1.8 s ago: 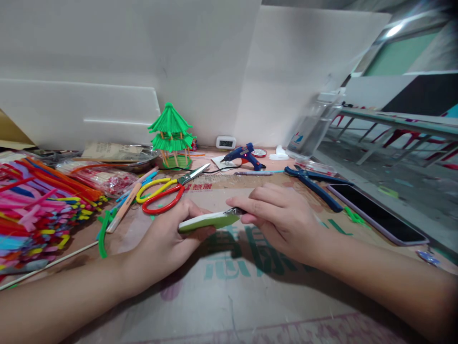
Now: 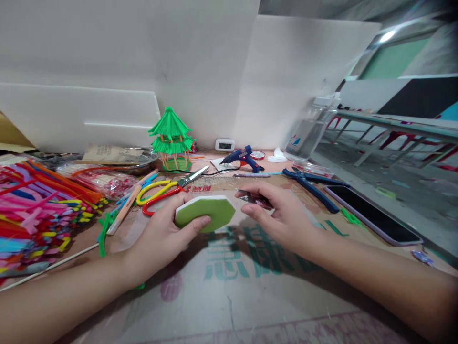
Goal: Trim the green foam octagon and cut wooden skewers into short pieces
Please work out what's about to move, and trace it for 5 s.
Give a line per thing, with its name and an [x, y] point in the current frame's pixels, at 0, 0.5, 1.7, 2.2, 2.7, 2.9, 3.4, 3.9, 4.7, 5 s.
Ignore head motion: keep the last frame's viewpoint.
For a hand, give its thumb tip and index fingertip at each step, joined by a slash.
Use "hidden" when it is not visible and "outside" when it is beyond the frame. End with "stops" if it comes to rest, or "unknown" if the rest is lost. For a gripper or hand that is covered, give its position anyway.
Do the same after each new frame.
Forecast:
green foam octagon: [205, 213] [224, 216] [236, 169] [240, 172] [251, 201] [239, 209] [247, 213] [235, 216] [241, 209] [249, 221]
small pink thread snips: [255, 201] [255, 202] [226, 198] stops
yellow sandpaper sheet: [114, 154] [114, 154] [114, 154] [110, 146] [206, 237] [213, 241] [221, 242] stops
left hand: [208, 215]/[202, 209] [209, 213]/[208, 185] [178, 157]/[176, 170] [96, 122]/[97, 132] [224, 283]/[227, 275] [225, 271]/[226, 274] [212, 245]/[216, 237] [210, 246]/[214, 238] [210, 245]/[211, 239] [210, 244]/[209, 243]
right hand: [240, 204]/[237, 197] [244, 203]/[247, 215] [241, 169]/[246, 188] [250, 164]/[248, 174] [253, 193]/[243, 193] [238, 210]/[238, 211] [240, 216]/[244, 217] [232, 220]/[233, 219] [235, 220]/[242, 227] [244, 226]/[256, 235]

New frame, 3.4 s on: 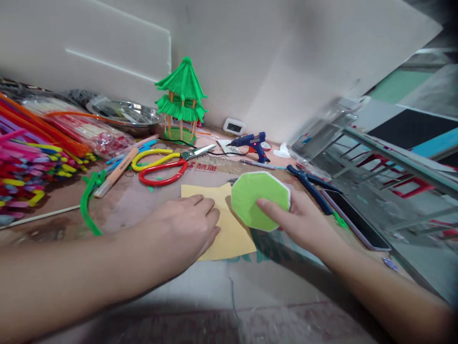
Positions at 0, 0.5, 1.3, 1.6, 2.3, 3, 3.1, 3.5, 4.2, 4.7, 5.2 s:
green foam octagon: [260, 201] [247, 202] [256, 196] [267, 209] [253, 206] [253, 200] [255, 196] [249, 195] [247, 204] [256, 221] [244, 201]
yellow sandpaper sheet: [222, 225] [221, 224] [222, 224] [223, 223] [229, 254] [229, 254] [229, 254] [227, 247] [227, 247] [227, 245] [227, 255]
left hand: [218, 227]/[220, 219] [213, 227]/[216, 219] [213, 225]/[212, 220] [214, 225]/[211, 223] [244, 217]/[240, 225] [236, 206]/[229, 220] [233, 204]/[229, 215] [225, 234]/[218, 204] [226, 235]/[215, 205] [226, 235]/[216, 205] [243, 227]/[240, 218]
right hand: [254, 203]/[256, 204] [245, 205]/[243, 204] [249, 206]/[252, 214] [260, 214]/[271, 225] [256, 200]/[249, 220] [262, 198]/[253, 207] [266, 194]/[262, 204] [245, 210]/[244, 187] [249, 219]/[240, 196] [255, 235]/[242, 213] [259, 203]/[249, 222]

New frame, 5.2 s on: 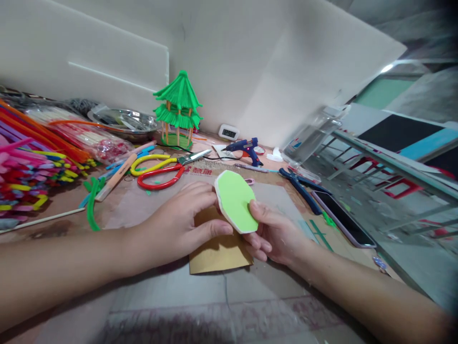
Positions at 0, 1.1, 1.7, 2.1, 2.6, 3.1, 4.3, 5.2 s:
green foam octagon: [235, 203] [246, 194] [261, 177] [251, 182] [250, 199] [249, 192] [245, 203] [252, 188]
yellow sandpaper sheet: [220, 251] [220, 251] [218, 245] [213, 233] [220, 236] [220, 235] [219, 235] [216, 240]
left hand: [233, 225]/[232, 218] [226, 209]/[226, 226] [214, 262]/[216, 207] [221, 268]/[230, 269] [216, 242]/[220, 220] [218, 243]/[219, 221] [219, 246]/[215, 223] [220, 226]/[210, 220]
right hand: [248, 203]/[240, 222] [259, 188]/[255, 189] [273, 175]/[270, 184] [265, 180]/[259, 182] [251, 205]/[258, 186] [256, 190]/[259, 198] [245, 216]/[239, 193] [261, 187]/[264, 201]

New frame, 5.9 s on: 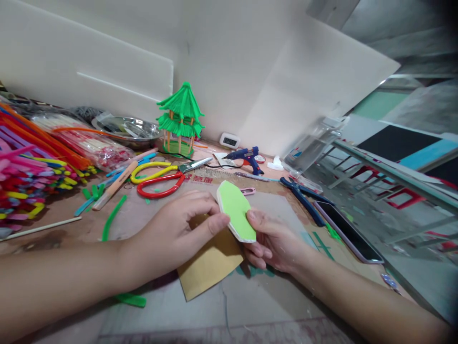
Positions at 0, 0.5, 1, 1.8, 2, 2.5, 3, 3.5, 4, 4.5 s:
green foam octagon: [236, 211] [238, 217] [251, 200] [239, 211] [251, 223] [253, 227] [254, 218] [241, 212] [237, 216] [242, 206]
yellow sandpaper sheet: [209, 264] [209, 264] [218, 241] [218, 244] [217, 244] [216, 244] [216, 246] [213, 264] stops
left hand: [228, 216]/[225, 231] [226, 223]/[214, 234] [219, 224]/[221, 210] [220, 255]/[219, 232] [221, 256]/[218, 235] [220, 256]/[217, 236] [221, 255]/[218, 233] [231, 240]/[223, 225] [226, 222]/[223, 237] [222, 221]/[223, 228]
right hand: [247, 214]/[243, 231] [248, 226]/[240, 230] [259, 199]/[254, 207] [241, 223]/[239, 199] [249, 229]/[246, 205] [251, 233]/[247, 210] [254, 230]/[249, 211] [253, 210]/[251, 222] [245, 216]/[244, 233] [253, 207]/[247, 215]

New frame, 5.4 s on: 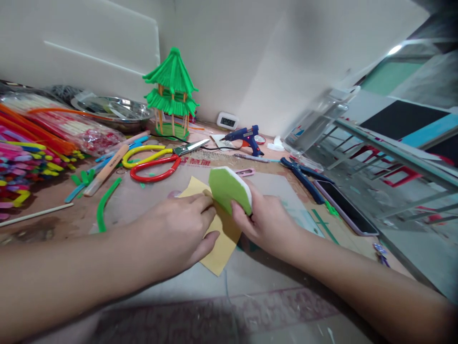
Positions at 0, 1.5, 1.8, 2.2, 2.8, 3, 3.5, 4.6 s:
green foam octagon: [230, 192] [248, 204] [247, 182] [236, 197] [245, 186] [255, 205] [270, 158] [251, 208]
yellow sandpaper sheet: [217, 229] [218, 231] [217, 241] [212, 251] [212, 251] [212, 251] [224, 233] [212, 235]
left hand: [217, 232]/[216, 216] [217, 232]/[213, 218] [224, 224]/[213, 212] [228, 215]/[226, 208] [226, 207]/[214, 208] [213, 200]/[217, 203] [222, 246]/[225, 223] [226, 200]/[216, 212]
right hand: [230, 203]/[228, 181] [247, 213]/[250, 215] [256, 180]/[258, 196] [246, 191]/[245, 213] [247, 198]/[246, 208] [242, 203]/[236, 194] [289, 163]/[285, 159] [261, 178]/[247, 166]

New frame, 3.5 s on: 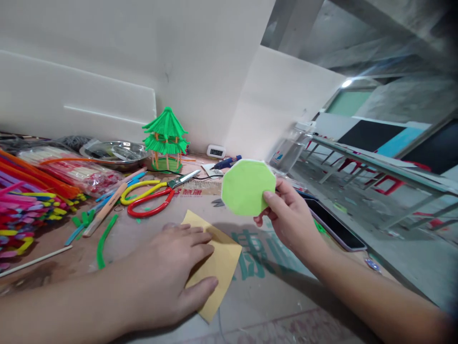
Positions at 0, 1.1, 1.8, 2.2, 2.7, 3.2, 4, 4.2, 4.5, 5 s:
green foam octagon: [248, 188] [236, 234] [240, 207] [227, 218] [239, 208] [236, 210] [241, 220] [223, 216] [236, 214] [240, 208]
yellow sandpaper sheet: [214, 262] [203, 265] [216, 249] stops
left hand: [213, 276]/[217, 251] [213, 229]/[206, 241] [206, 268]/[211, 247] [212, 267]/[205, 242] [211, 260]/[200, 251] [209, 256]/[200, 249] [210, 256]/[203, 248] [210, 254]/[204, 248] [210, 255]/[204, 247] [210, 250]/[203, 244]
right hand: [262, 192]/[260, 188] [241, 207]/[231, 195] [245, 205]/[246, 215] [229, 227]/[228, 223] [242, 207]/[245, 210] [237, 209]/[235, 202] [233, 227]/[232, 221] [224, 229]/[222, 224] [232, 226]/[231, 225] [245, 205]/[245, 216]

